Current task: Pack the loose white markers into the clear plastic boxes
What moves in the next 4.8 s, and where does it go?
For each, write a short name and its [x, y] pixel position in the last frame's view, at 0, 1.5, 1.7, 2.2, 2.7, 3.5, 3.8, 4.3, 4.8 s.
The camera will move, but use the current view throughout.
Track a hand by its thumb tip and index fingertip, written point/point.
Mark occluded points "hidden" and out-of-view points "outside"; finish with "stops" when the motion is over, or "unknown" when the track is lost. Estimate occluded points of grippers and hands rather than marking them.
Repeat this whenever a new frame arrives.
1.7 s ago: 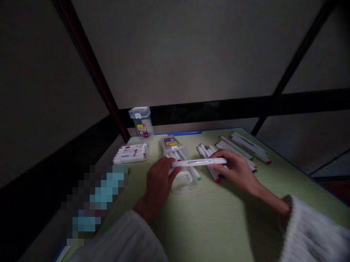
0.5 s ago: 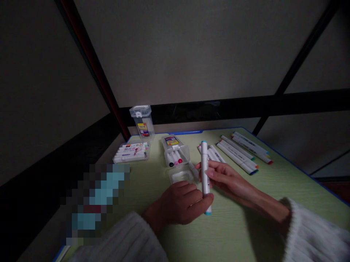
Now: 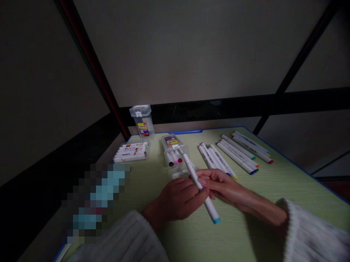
white marker with light blue ends: [197, 183] [190, 170] [190, 170] [189, 169] [189, 168] [189, 168] [189, 168] [188, 165] [188, 164]
left hand: [205, 195]/[207, 193] [188, 177]/[194, 169] [187, 177]/[195, 168] [186, 176]/[194, 163] [189, 182]/[193, 178] [191, 180]/[196, 182] [191, 180]/[196, 181] [189, 179]/[195, 177] [188, 179]/[194, 177]
right hand: [197, 181]/[196, 186] [199, 190]/[206, 186] [200, 194]/[206, 186] [200, 193]/[206, 186] [200, 194]/[206, 186] [201, 195]/[205, 186] [201, 195]/[205, 186] [199, 193]/[204, 184] [199, 191]/[203, 183]

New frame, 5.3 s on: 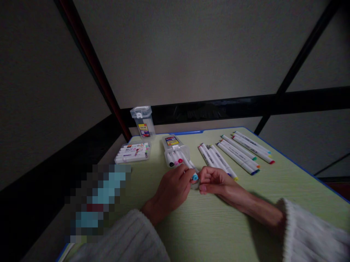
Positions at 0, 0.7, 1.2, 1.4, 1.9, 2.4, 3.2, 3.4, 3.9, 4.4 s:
white marker with light blue ends: [188, 164] [187, 162] [187, 161] [187, 161] [186, 160] [184, 157] [182, 155] stops
left hand: [188, 179]/[195, 175] [188, 178]/[195, 172] [188, 178]/[194, 172] [187, 178]/[193, 171] [186, 177]/[192, 169] [186, 177]/[188, 162] [186, 177]/[190, 168] stops

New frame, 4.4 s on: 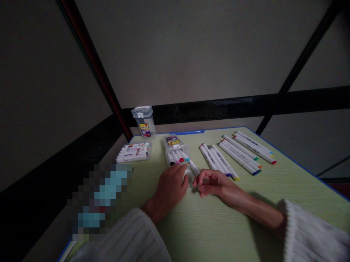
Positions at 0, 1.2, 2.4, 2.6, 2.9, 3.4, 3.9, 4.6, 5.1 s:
white marker with green ends: [194, 169] [194, 169] [194, 169] [194, 169] [197, 168] [202, 161] [203, 163] [205, 167] [205, 167]
left hand: [185, 176]/[188, 168] [192, 183]/[190, 189] [196, 188]/[195, 193] [197, 189]/[194, 193] [197, 189]/[195, 194] [197, 188]/[193, 195] [199, 188]/[200, 191] [179, 171]/[183, 172] [165, 156]/[167, 159]
right hand: [197, 190]/[201, 187] [197, 190]/[201, 187] [208, 174]/[205, 173] [212, 176]/[199, 168] [211, 178]/[197, 173] [208, 177]/[206, 184] [208, 181]/[209, 188] [216, 170]/[207, 167] [243, 147]/[236, 143]

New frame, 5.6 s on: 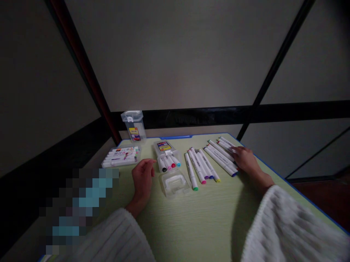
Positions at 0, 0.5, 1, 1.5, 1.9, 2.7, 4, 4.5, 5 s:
white marker with dark blue ends: [220, 161] [220, 161] [220, 161] [216, 163] [212, 164] [208, 166] [202, 164] stops
bunch of white markers: [224, 151] [225, 151] [222, 152] [220, 153] [218, 155] [214, 156] [207, 151] stops

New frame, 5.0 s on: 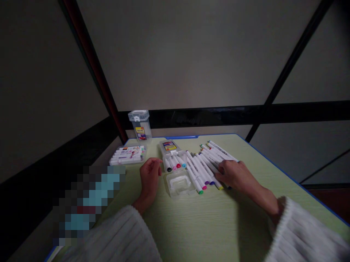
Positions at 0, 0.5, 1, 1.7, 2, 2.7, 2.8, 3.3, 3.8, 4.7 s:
white marker with dark blue ends: [210, 166] [214, 161] [212, 149] [190, 167] [190, 170] [189, 174] [189, 173] [190, 173] [190, 171] [193, 169]
left hand: [160, 160]/[161, 163] [161, 160]/[162, 164] [162, 161]/[163, 166] [165, 162]/[166, 162] [172, 165]/[172, 165] [182, 175]/[184, 175] [182, 175]/[183, 175] [181, 173]/[182, 175] [181, 173]/[183, 171] [184, 178]/[183, 178]
right hand: [219, 173]/[223, 178] [220, 164]/[223, 166] [217, 157]/[217, 153] [206, 175]/[202, 172] [204, 179]/[201, 174] [205, 173]/[202, 174] [206, 173]/[202, 174] [205, 173]/[200, 173] [205, 170]/[203, 166] [205, 161]/[205, 167]

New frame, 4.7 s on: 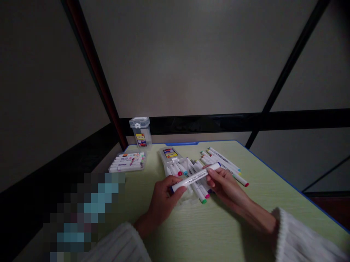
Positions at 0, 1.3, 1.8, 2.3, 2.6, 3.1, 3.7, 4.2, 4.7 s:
white marker with dark blue ends: [195, 178] [197, 185] [199, 184] [199, 186] [200, 188] [195, 209] [193, 205] [188, 195] [186, 192]
left hand: [186, 187]/[184, 188] [193, 204]/[187, 206] [195, 209]/[191, 205] [192, 207]/[192, 202] [196, 209]/[197, 198] [199, 217]/[203, 211] [196, 212]/[199, 206] [191, 201]/[193, 196] [189, 199]/[191, 192]
right hand: [207, 170]/[207, 176] [201, 180]/[197, 183] [203, 178]/[201, 184] [202, 177]/[201, 184] [201, 177]/[201, 186] [194, 192]/[198, 212] [193, 196]/[197, 208] [194, 201]/[197, 201] [197, 217]/[202, 208]

